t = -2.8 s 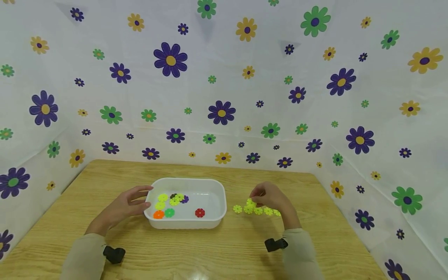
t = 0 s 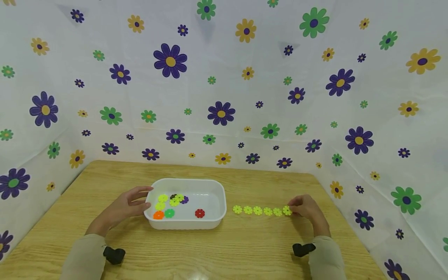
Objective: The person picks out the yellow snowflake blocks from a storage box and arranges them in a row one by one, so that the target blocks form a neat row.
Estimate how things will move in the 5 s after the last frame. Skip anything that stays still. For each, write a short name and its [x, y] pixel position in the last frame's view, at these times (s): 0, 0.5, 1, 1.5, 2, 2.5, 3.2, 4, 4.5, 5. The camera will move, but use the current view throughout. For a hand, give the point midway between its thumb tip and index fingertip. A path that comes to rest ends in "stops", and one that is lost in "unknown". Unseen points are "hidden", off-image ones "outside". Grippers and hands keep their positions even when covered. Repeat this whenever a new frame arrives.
right hand: [289, 205] [290, 207] [290, 207] [289, 207] [289, 207] [288, 207] [289, 207] [271, 197] [248, 190] [222, 188]

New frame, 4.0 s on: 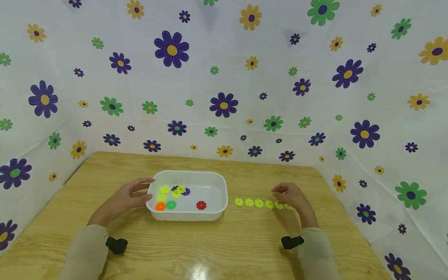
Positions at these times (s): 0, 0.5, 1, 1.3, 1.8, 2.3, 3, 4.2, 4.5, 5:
yellow snowflake block: [181, 190] [181, 190] [181, 190] [181, 190] [181, 190] [181, 190] hidden [199, 192] [208, 191] [221, 191]
right hand: [273, 191] [250, 184] [224, 181] [213, 183] [200, 186] [186, 188] [183, 189] [200, 188] [210, 186] [223, 187]

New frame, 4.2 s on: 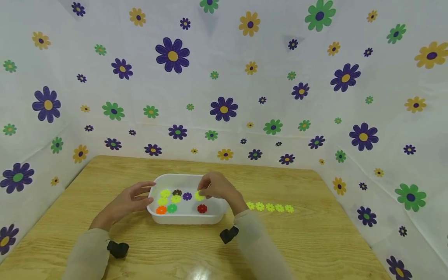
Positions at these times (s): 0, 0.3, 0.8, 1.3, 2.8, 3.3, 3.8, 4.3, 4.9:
yellow snowflake block: [199, 195] [209, 194] [222, 194] [236, 193] [271, 195] [280, 196] [287, 198] [289, 201] [292, 202]
right hand: [201, 191] [211, 189] [223, 190] [238, 188] [271, 190] [280, 192] [287, 194] [289, 196] [294, 197]

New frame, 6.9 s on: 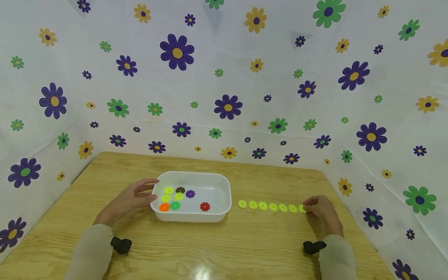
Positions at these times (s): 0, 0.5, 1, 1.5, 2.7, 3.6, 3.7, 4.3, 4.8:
right hand: [303, 204] [303, 204] [303, 204] [286, 192] [223, 186] [196, 190] [193, 190] [183, 193] [182, 192]

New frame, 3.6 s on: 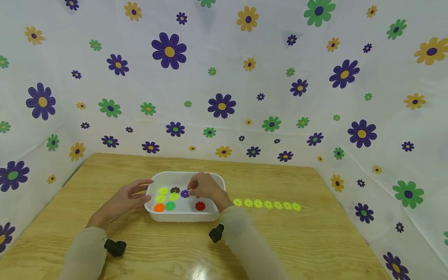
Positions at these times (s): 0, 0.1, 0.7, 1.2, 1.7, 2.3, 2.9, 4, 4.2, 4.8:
yellow snowflake block: [174, 197] [174, 197] [174, 197] [174, 197] [175, 199] [176, 199] [186, 194] [205, 190] [210, 189] [228, 188]
right hand: [191, 190] [188, 191] [179, 194] [177, 193] [178, 196] [179, 197] [187, 189] [206, 186] [211, 185] [229, 183]

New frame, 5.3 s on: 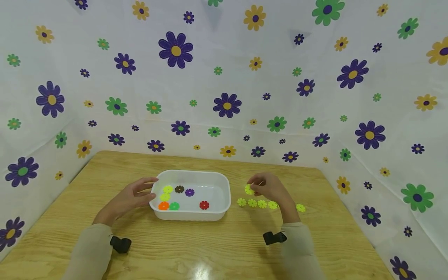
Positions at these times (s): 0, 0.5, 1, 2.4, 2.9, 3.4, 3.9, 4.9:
yellow snowflake block: [250, 189] [264, 192] [274, 194] [293, 199] [304, 202] [310, 206] stops
right hand: [250, 184] [264, 187] [274, 189] [293, 193] [304, 196] [311, 200] stops

